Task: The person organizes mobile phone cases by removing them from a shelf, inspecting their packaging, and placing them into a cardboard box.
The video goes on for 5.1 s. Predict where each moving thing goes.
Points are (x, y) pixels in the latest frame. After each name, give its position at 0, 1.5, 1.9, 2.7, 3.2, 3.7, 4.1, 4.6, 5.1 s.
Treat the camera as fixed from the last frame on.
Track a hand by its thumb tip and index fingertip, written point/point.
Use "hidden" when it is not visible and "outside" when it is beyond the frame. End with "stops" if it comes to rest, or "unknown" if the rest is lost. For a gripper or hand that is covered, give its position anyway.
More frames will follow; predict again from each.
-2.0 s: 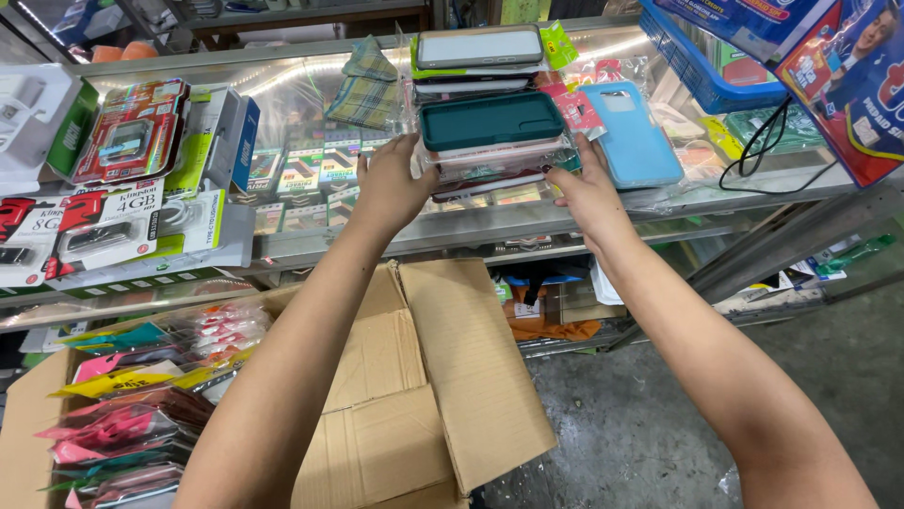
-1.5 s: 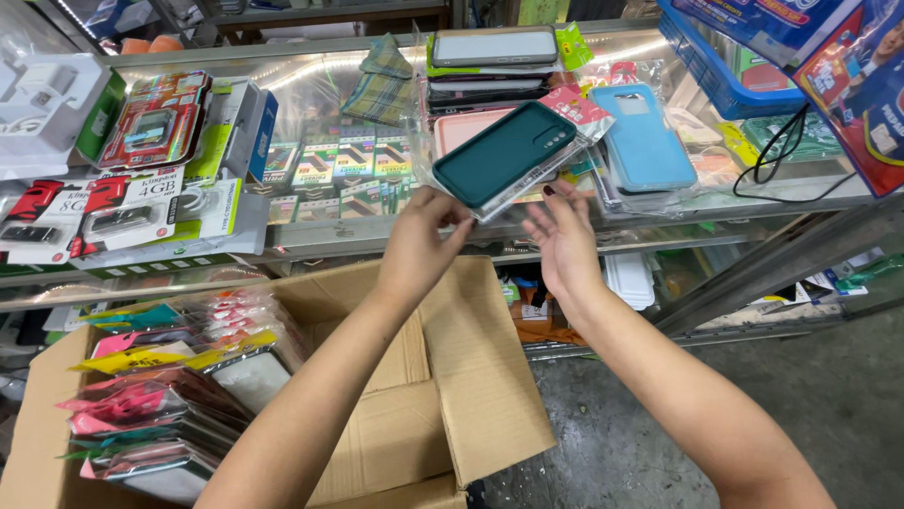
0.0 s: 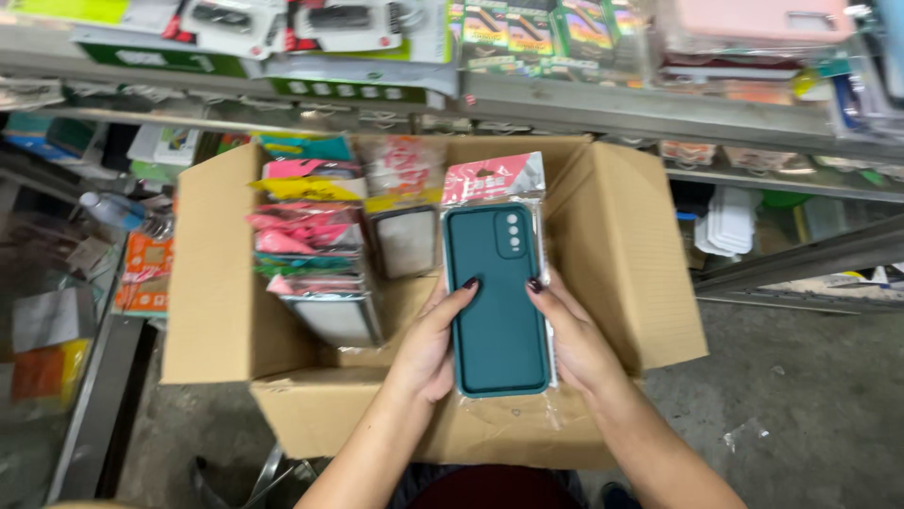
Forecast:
teal phone case: (496, 300) (439, 320) (443, 312) (459, 301) (467, 299) (527, 274) (500, 270) (505, 259) (481, 273)
clear sleeve with pink header: (494, 271) (446, 292) (445, 287) (459, 275) (467, 274) (452, 270) (444, 253) (444, 250) (418, 245)
plain white foam insert: hidden (511, 302) (547, 260) (457, 304) (465, 299) (525, 271) (498, 270) (501, 260) (476, 273)
left hand: (473, 287)/(478, 249) (396, 307)/(419, 280) (407, 307)/(422, 277) (454, 315)/(440, 270) (455, 311)/(450, 276) (442, 304)/(402, 260) (434, 313)/(388, 262) (434, 391)/(431, 354) (451, 354)/(397, 298)
right hand: (533, 283)/(518, 250) (524, 298)/(518, 293) (574, 284)/(570, 268) (487, 315)/(499, 300) (491, 315)/(495, 293) (546, 298)/(525, 280) (521, 293)/(509, 276) (523, 284)/(523, 269) (497, 294)/(506, 284)

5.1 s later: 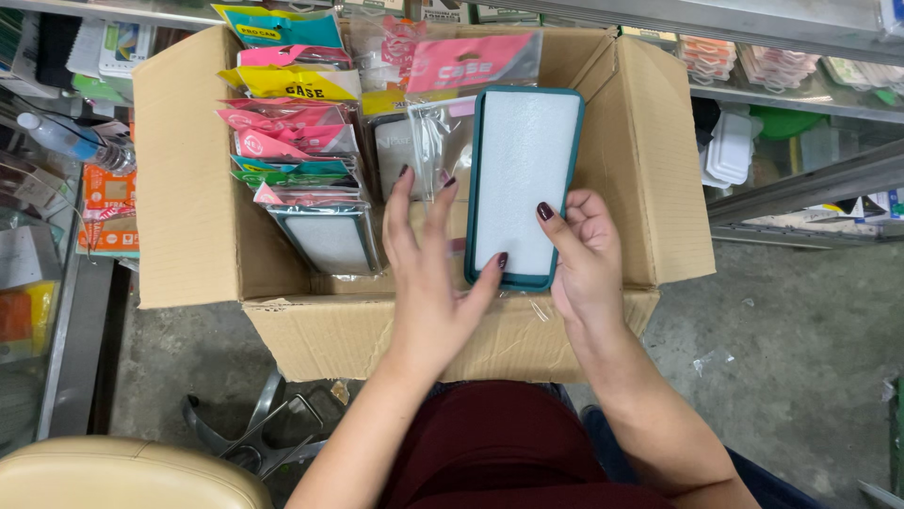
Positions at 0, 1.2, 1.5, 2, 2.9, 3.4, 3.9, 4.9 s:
teal phone case: (524, 188) (474, 225) (494, 231) (513, 193) (595, 153) (664, 142) (561, 289) (561, 258)
clear sleeve with pink header: (455, 153) (548, 171) (573, 162) (502, 153) (523, 149) (484, 120) (447, 78) (493, 87)
plain white foam insert: (524, 184) hidden hidden (507, 189) (597, 145) (667, 137) (559, 284) (561, 255)
left hand: (496, 261)/(450, 186) (412, 238)/(463, 221) (434, 244)/(484, 229) (470, 227)/(496, 166) (491, 300)/(500, 242) (473, 244)/(465, 236) (465, 210)/(449, 216) (511, 257)/(499, 252)
right hand: (545, 210)/(555, 200) (570, 243)/(567, 206) (583, 236)/(577, 213) (501, 297)/(510, 214) (633, 214)/(605, 181) (669, 219)/(659, 169) (623, 310)/(604, 264) (610, 287)/(622, 226)

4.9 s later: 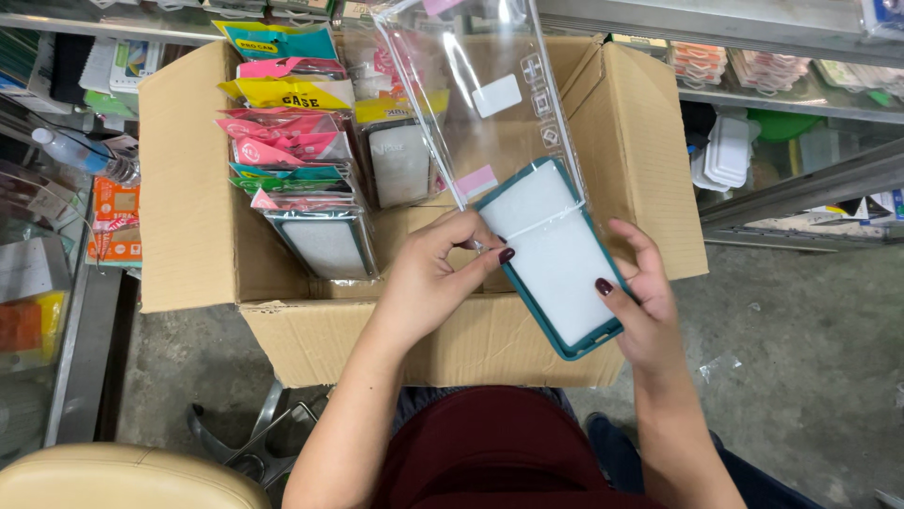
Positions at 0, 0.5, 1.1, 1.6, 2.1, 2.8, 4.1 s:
teal phone case: (554, 259) (542, 243) (491, 252) (503, 236) (501, 197) (491, 181) (495, 200)
clear sleeve with pink header: (480, 92) (493, 128) (425, 135) (485, 158) (495, 173) (483, 159) (489, 176)
plain white foam insert: (554, 256) (541, 239) (490, 248) (503, 242) (501, 202) (491, 187) (495, 204)
left hand: (501, 255)/(489, 251) (513, 271)/(475, 184) (433, 191)/(432, 148) (477, 220)/(491, 198) (503, 259)/(504, 216) (494, 237)/(491, 195) (480, 239)/(472, 196)
right hand: (601, 286)/(613, 227) (588, 274)/(587, 239) (525, 362)/(566, 256) (519, 341)/(569, 269) (519, 317)/(566, 267) (496, 318)/(501, 308) (506, 352)/(522, 307)

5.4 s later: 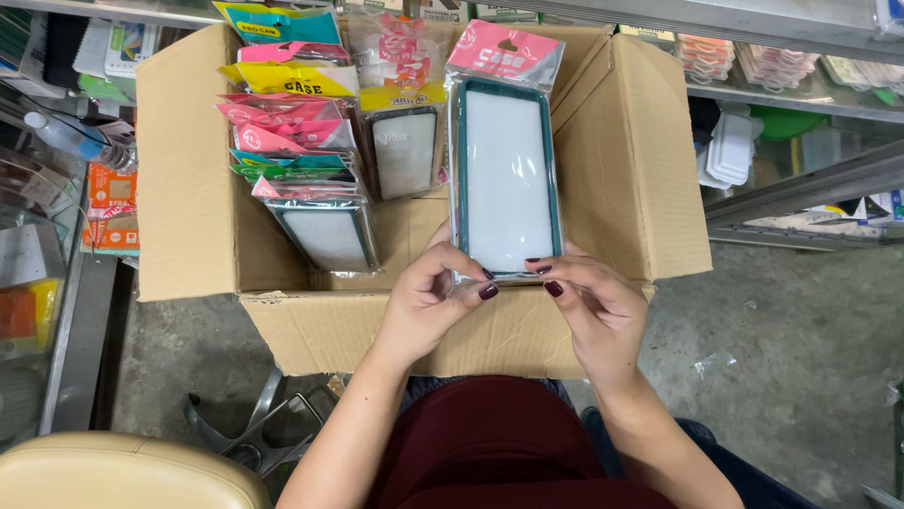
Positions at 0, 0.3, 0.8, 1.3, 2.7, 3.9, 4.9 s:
teal phone case: (506, 180) (504, 168) (513, 173) (517, 175) (532, 173) (450, 161) (418, 168)
clear sleeve with pink header: (506, 158) (504, 146) (515, 151) (519, 149) (536, 149) (455, 147) (420, 160)
plain white foam insert: (507, 182) (505, 173) (513, 178) (517, 179) (532, 179) (449, 164) (417, 171)
left hand: (489, 295)/(478, 281) (481, 282)/(467, 280) (481, 272)/(466, 269) (476, 254)/(459, 190) (480, 262)/(473, 209) (384, 86)/(372, 60) (358, 119)/(352, 112)
right hand: (551, 281)/(543, 274) (549, 275)/(545, 261) (559, 275)/(572, 267) (575, 251)/(588, 244) (551, 267)/(539, 246) (456, 208)/(458, 191) (423, 199)/(434, 198)

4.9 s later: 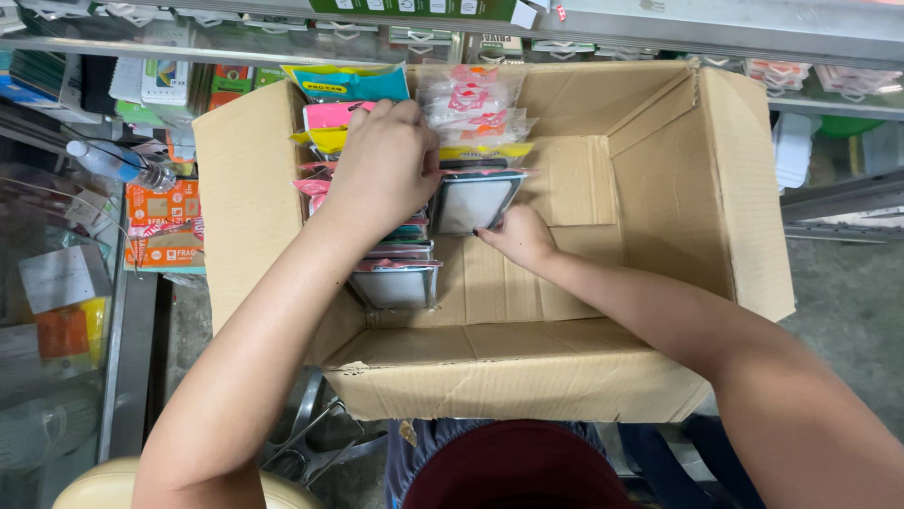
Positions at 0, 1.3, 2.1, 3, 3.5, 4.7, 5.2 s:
teal phone case: (475, 202) (474, 200) hidden (452, 206) stops
clear sleeve with pink header: (476, 194) (476, 187) hidden (449, 194) stops
plain white foam insert: (473, 205) (473, 203) hidden (455, 210) stops
pink phone case with bow pattern: hidden hidden outside (810, 44) (639, 212) (575, 267) (645, 250)
clear sleeve with teal hang tag: hidden hidden outside (808, 57) (651, 223) (550, 227) (531, 217)
white foam insert with barcode: hidden hidden hidden hidden hidden (507, 234) (535, 261)
left hand: (429, 177)/(425, 172) (543, 130)/(539, 115) outside (693, 145)/(699, 135) (633, 230)/(628, 184) (513, 262)/(558, 233) (533, 277)/(534, 231)
right hand: (477, 231)/(488, 228) (577, 190)/(578, 172) (880, 2)/(853, 15) (843, 66)/(833, 52) (682, 221)/(661, 185) (585, 359)/(604, 281) (734, 302)/(647, 265)

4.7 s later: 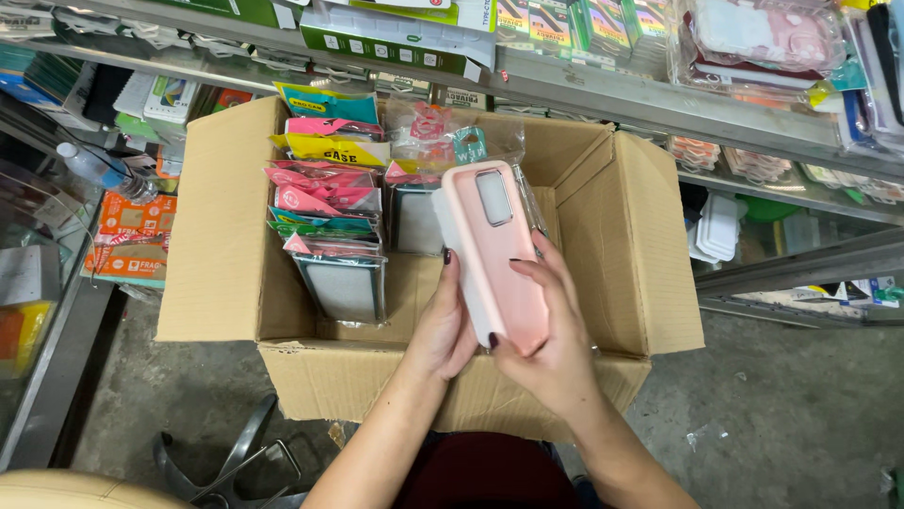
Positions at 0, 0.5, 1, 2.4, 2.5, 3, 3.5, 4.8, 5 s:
pink phone case with bow pattern: (497, 259) (561, 257) (544, 268) (480, 274) (487, 278) (481, 269) (475, 267) (500, 292) (501, 288)
clear sleeve with teal hang tag: (487, 233) (472, 223) (466, 229) (516, 258) (522, 263) (523, 253) (532, 260) (555, 303) (555, 300)
white foam insert with barcode: (449, 233) (471, 259) (465, 263) (526, 245) (537, 253) (545, 262) (622, 245) (520, 269) (513, 276)
left hand: (450, 254)/(494, 240) (466, 269)/(474, 236) (458, 277)/(476, 249) (453, 279)/(474, 270) (460, 280)/(480, 274) (457, 277)/(475, 269) (454, 274)/(473, 267) (471, 260)/(504, 264) (465, 256)/(504, 264)
right hand: (500, 339)/(516, 266) (626, 301)/(557, 263) (601, 313)/(544, 270) (534, 297)/(538, 286) (528, 293)/(526, 285) (558, 286)/(555, 272) (644, 277)/(644, 262) (532, 228)/(505, 208) (515, 237)/(486, 217)

